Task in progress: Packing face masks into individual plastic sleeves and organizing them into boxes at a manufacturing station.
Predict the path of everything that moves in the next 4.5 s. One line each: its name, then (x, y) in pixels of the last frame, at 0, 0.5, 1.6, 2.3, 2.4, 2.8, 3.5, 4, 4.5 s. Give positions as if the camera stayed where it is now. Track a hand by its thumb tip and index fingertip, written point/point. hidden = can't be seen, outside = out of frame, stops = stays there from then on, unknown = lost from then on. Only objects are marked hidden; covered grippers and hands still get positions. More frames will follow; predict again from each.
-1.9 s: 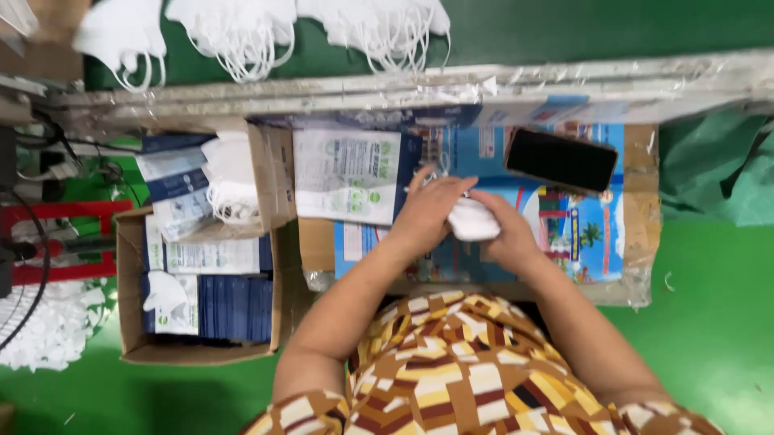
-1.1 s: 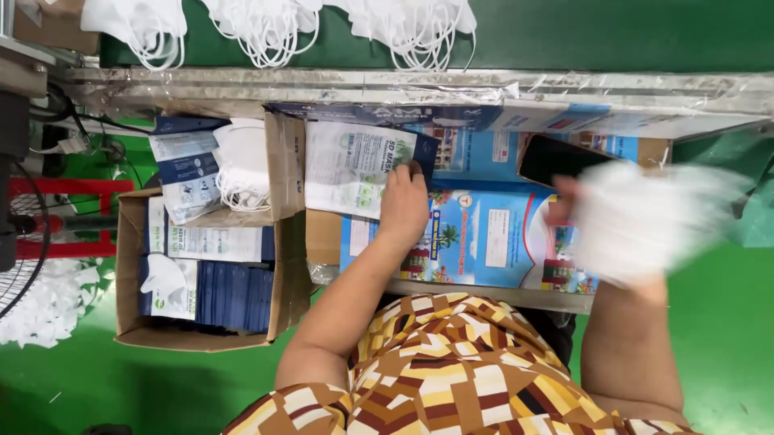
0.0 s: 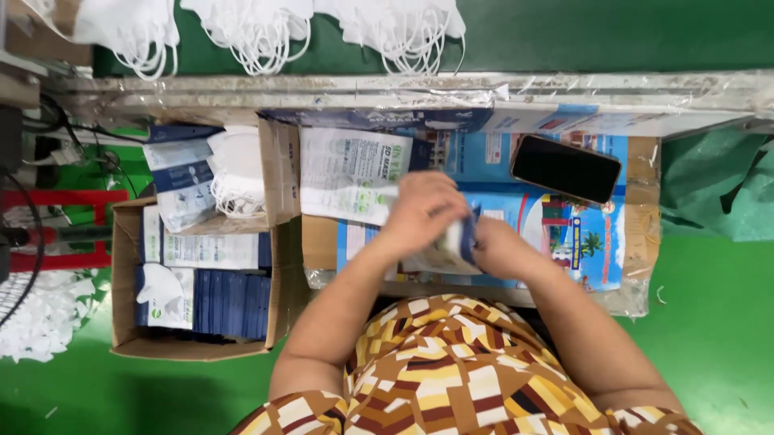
stack of white masks: (399, 27) (399, 27) (478, 160) (459, 213) (467, 208) (553, 176) (433, 207) (466, 218) hidden
white and navy plastic sleeve: (360, 173) (360, 173) (360, 173) (360, 173) (360, 173) (360, 173) (390, 176) (427, 243) (431, 242)
left hand: (463, 213)/(461, 209) (461, 209)/(460, 201) (448, 189)/(457, 167) (452, 222)/(468, 177) (454, 224)/(466, 170) (415, 197)/(408, 186) (427, 191)/(420, 188) (443, 190)/(443, 191) (455, 208)/(454, 203)
right hand: (460, 243)/(457, 238) (470, 216)/(468, 209) (508, 188)/(495, 145) (450, 219)/(452, 195) (462, 221)/(461, 203) (574, 159)/(561, 165) (447, 208)/(445, 198) (461, 238)/(450, 232) (468, 214)/(465, 207)

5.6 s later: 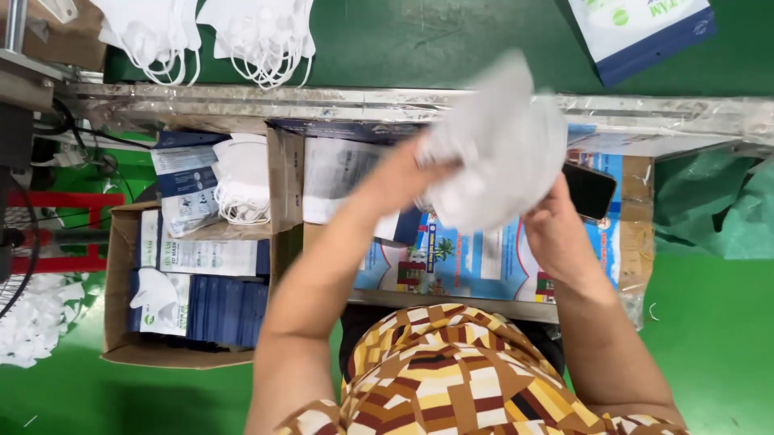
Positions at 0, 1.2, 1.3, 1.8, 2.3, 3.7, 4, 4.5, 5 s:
stack of white masks: (493, 151) (462, 219) (467, 222) (516, 196) (429, 251) hidden hidden hidden hidden
stack of white masks: (258, 34) (258, 34) (258, 34) (258, 34) (258, 34) (258, 34) (258, 34) (390, 5) (486, 175)
white and navy plastic sleeve: (357, 184) (357, 184) (357, 184) (357, 184) (353, 180) (430, 260) (420, 238) (670, 26) (670, 26)
left hand: (456, 170)/(466, 145) (442, 229)/(464, 192) (427, 211)/(435, 174) (412, 192)/(406, 185) (407, 198)/(403, 186) (449, 225)/(446, 218) (417, 199)/(415, 195) (406, 29)/outside (458, 193)/(463, 179)
right hand: (514, 199)/(532, 150) (465, 225)/(460, 202) (478, 228)/(470, 208) (514, 207)/(518, 196) (451, 257)/(451, 243) (458, 231)/(454, 221) (478, 234)/(476, 225) (524, 200)/(522, 172) (496, 199)/(511, 157)

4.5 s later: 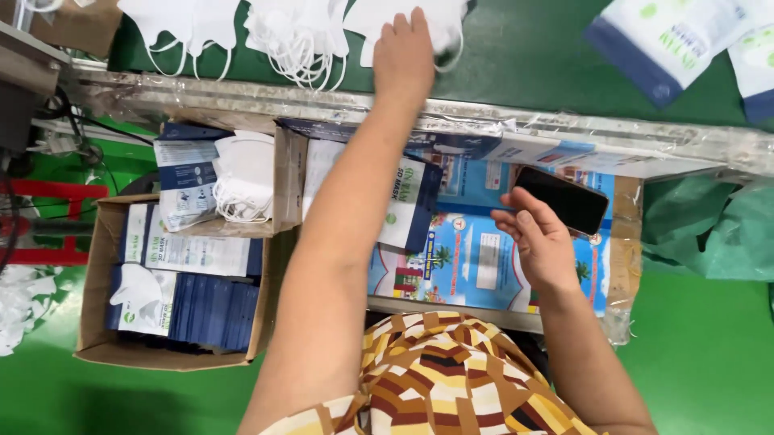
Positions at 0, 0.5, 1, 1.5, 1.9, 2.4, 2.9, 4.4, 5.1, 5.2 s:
stack of white masks: (405, 24) (490, 188) (470, 215) (468, 227) (471, 236) (529, 213) (472, 234) (449, 223) hidden hidden
white and navy plastic sleeve: (393, 199) (393, 199) (393, 199) (393, 199) (393, 199) (393, 199) (377, 186) (411, 252) (432, 247) (427, 229)
left hand: (418, 48)/(412, 8) (460, 205)/(465, 192) (450, 238)/(459, 176) (453, 255)/(475, 183) (457, 259)/(487, 209) (417, 215)/(417, 190) (416, 195)/(408, 195) (438, 213)/(430, 200) (445, 221)/(442, 217) (423, 203)/(416, 203)
right hand: (523, 215)/(521, 189) (497, 212)/(513, 174) (464, 237)/(484, 201) (458, 252)/(484, 197) (462, 238)/(464, 212) (536, 214)/(530, 213) (484, 240)/(473, 223) (464, 246)/(454, 234) (461, 234)/(456, 224) (473, 238)/(468, 229)

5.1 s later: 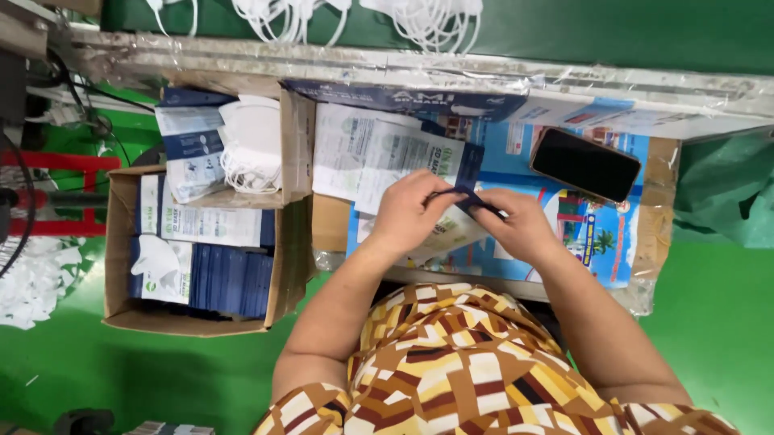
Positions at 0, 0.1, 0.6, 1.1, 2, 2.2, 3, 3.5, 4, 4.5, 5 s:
stack of white masks: (426, 18) (426, 18) outside (495, 148) (522, 200) (690, 235) (456, 206) (489, 203) hidden hidden hidden
stack of white masks: (288, 14) (288, 14) (288, 14) (288, 14) (288, 14) (288, 14) (288, 14) (288, 14) (288, 14) (288, 14) outside
white and navy plastic sleeve: (445, 227) (439, 207) (670, 4) (670, 4) (670, 4) (670, 4) (670, 4) (670, 4) (670, 4) (670, 4) hidden
white and navy plastic sleeve: (417, 163) (417, 163) (417, 163) (417, 163) (417, 163) (417, 163) (452, 163) (468, 230) (461, 230) (455, 213) (731, 14)
left hand: (456, 197)/(452, 193) (433, 178)/(425, 178) (469, 34)/outside (457, 181)/(471, 162) (457, 184)/(465, 147) (449, 197)/(450, 167) (458, 183)/(453, 172) (469, 185)/(466, 158) (460, 199)/(458, 193) (438, 182)/(436, 174) (340, 2)/outside
right hand: (472, 211)/(467, 200) (484, 214)/(480, 205) (556, 174)/(554, 149) (540, 165)/(524, 124) (538, 208)/(532, 198) (579, 185)/(581, 168) (469, 210)/(474, 192) (471, 235)/(459, 223) (474, 225)/(473, 202) (504, 216)/(497, 208) (552, 183)/(544, 162)

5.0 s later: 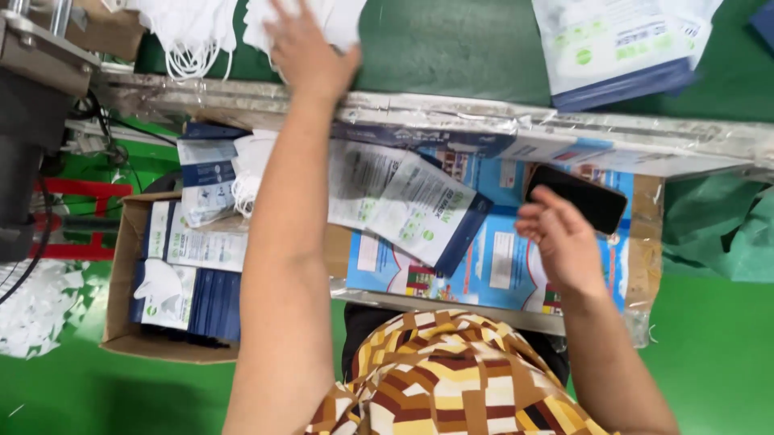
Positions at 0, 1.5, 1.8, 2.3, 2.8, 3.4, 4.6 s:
stack of white masks: (302, 27) (558, 219) (550, 223) (479, 227) (489, 229) (536, 213) hidden
white and navy plastic sleeve: (429, 215) (493, 209) (474, 197) (386, 189) (398, 189) (408, 193) (441, 273)
left hand: (351, 47)/outside (499, 254)/(486, 210) (451, 220)/(455, 196) (467, 251)/(479, 185) (472, 225)/(491, 190) (451, 220)/(445, 210) (484, 227)/(482, 225)
right hand: (549, 214)/(541, 193) (575, 224)/(574, 195) (566, 224)/(567, 193) (491, 241)/(518, 197) (479, 234)/(493, 207) (541, 218)/(548, 206) (482, 268)/(476, 263)

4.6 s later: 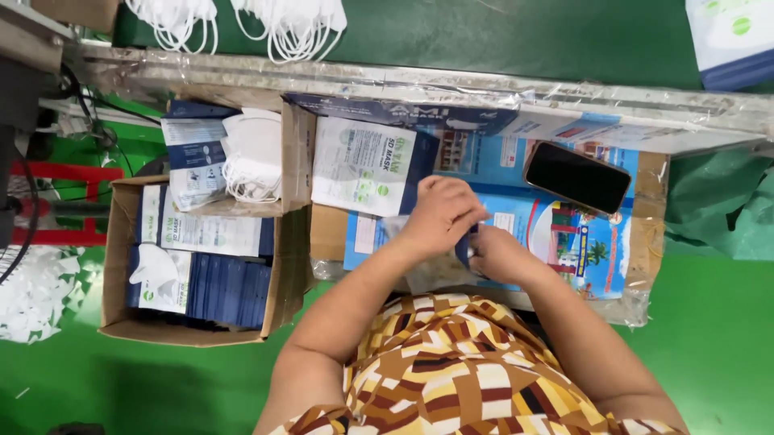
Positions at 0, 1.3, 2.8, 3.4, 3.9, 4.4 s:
stack of white masks: (294, 24) (294, 24) outside (479, 191) (469, 211) (466, 216)
white and navy plastic sleeve: (433, 254) (438, 251) (731, 42) stops
left hand: (476, 206)/(474, 203) (463, 222)/(456, 215) (423, 10)/outside (448, 207)/(452, 177) (455, 227)/(467, 175) (440, 228)/(458, 179)
right hand: (473, 249)/(467, 244) (472, 226)/(468, 216) (530, 200)/(525, 178) (492, 210)/(497, 185) (466, 239)/(497, 184) (480, 237)/(465, 214)

